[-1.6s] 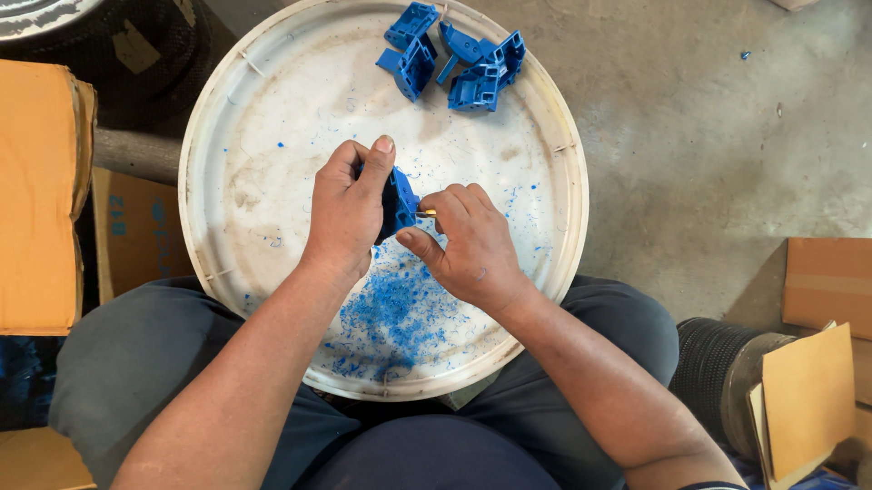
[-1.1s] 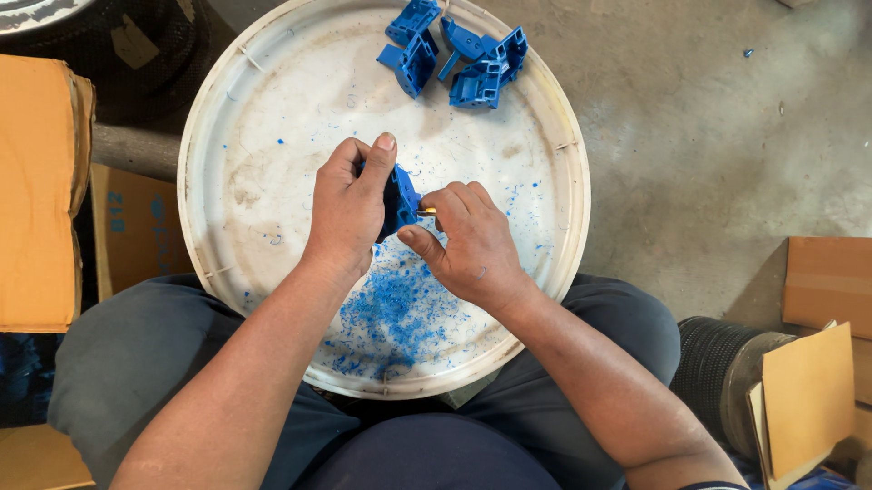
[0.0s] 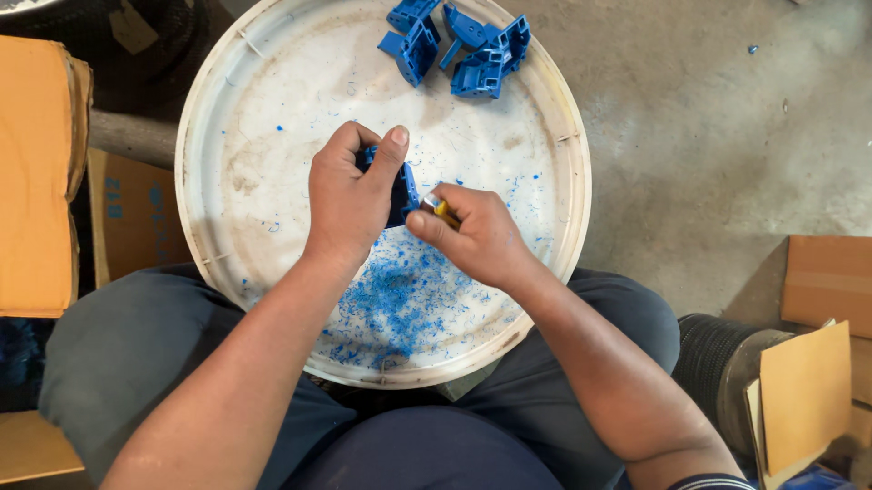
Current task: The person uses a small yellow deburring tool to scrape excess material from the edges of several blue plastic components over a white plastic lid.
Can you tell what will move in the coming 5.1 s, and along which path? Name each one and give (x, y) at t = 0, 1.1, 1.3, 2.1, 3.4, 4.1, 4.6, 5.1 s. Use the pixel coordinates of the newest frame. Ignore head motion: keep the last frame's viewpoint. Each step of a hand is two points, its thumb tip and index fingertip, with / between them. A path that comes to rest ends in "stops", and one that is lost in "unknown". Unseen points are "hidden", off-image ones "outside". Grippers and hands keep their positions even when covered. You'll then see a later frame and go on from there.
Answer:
blue plastic component: (395, 188) (405, 184) (404, 180) (407, 169) (380, 175) (388, 188) stops
yellow utility knife: (443, 211) (438, 206) (435, 213) (464, 218) (416, 216) (399, 232) (406, 223) (409, 222)
left hand: (406, 131)/(388, 162) (386, 135)/(380, 162) (383, 134)/(381, 159) (393, 119)/(391, 142) (366, 139)/(362, 147) (373, 149)/(368, 160) stops
right hand: (410, 222)/(433, 229) (402, 224)/(444, 218) (402, 227)/(446, 230) (457, 226)/(467, 222) (419, 225)/(419, 235) (404, 242)/(403, 251) (414, 244)/(413, 230) (417, 243)/(419, 233)

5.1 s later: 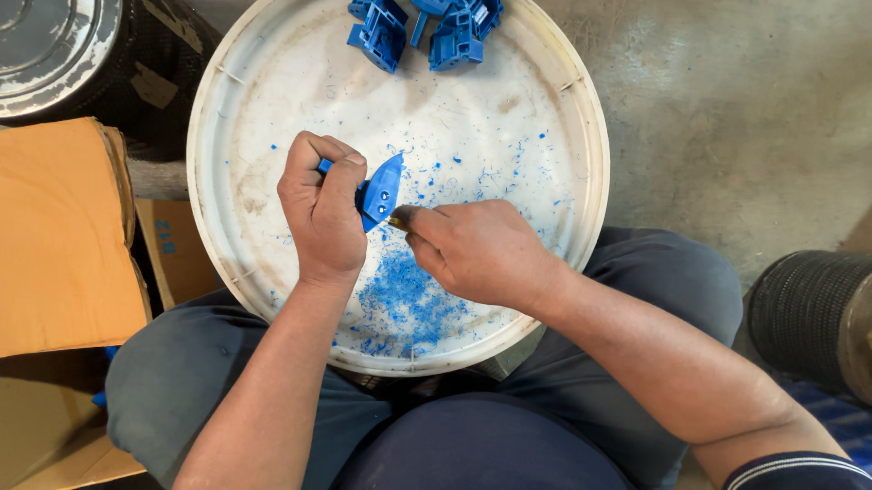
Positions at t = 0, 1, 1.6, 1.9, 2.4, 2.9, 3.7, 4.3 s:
blue plastic component: (377, 192) (370, 191) (388, 170) (369, 182) (380, 190) (381, 189) (377, 188) (385, 190)
yellow utility knife: (402, 223) (417, 221) (432, 180) (418, 203) (406, 222) (406, 219) (410, 203) (413, 211)
left hand: (353, 161)/(349, 173) (348, 159)/(343, 168) (368, 159)/(363, 137) (353, 149)/(350, 158) (358, 159)/(352, 173) (356, 159)/(352, 174) stops
right hand: (413, 243)/(417, 232) (418, 235)/(427, 231) (429, 194)/(411, 192) (423, 211)/(409, 216) (411, 229)/(404, 243) (411, 228)/(416, 235) (409, 215)/(411, 202) (411, 219)/(435, 233)

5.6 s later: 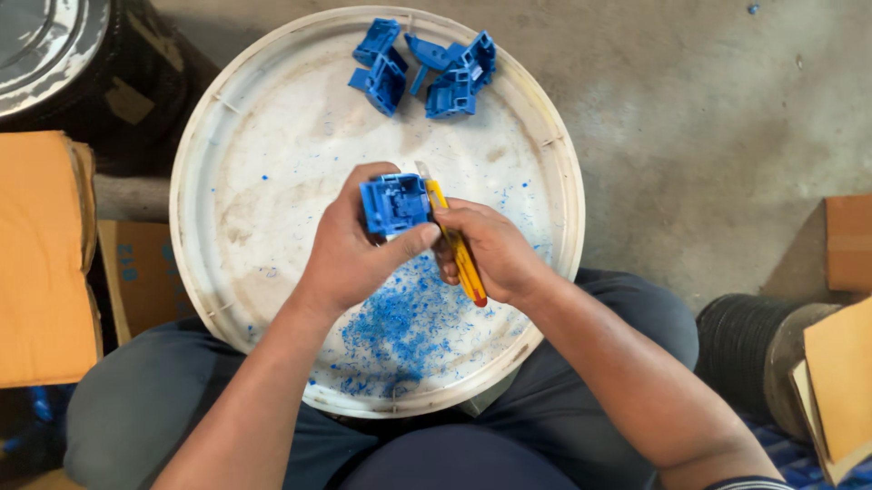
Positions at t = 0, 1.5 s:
blue plastic component: (395, 204) (387, 229)
yellow utility knife: (452, 237) (419, 246)
left hand: (431, 236)/(399, 180) (425, 269)/(412, 221)
right hand: (440, 207)/(429, 222) (427, 256)/(427, 237)

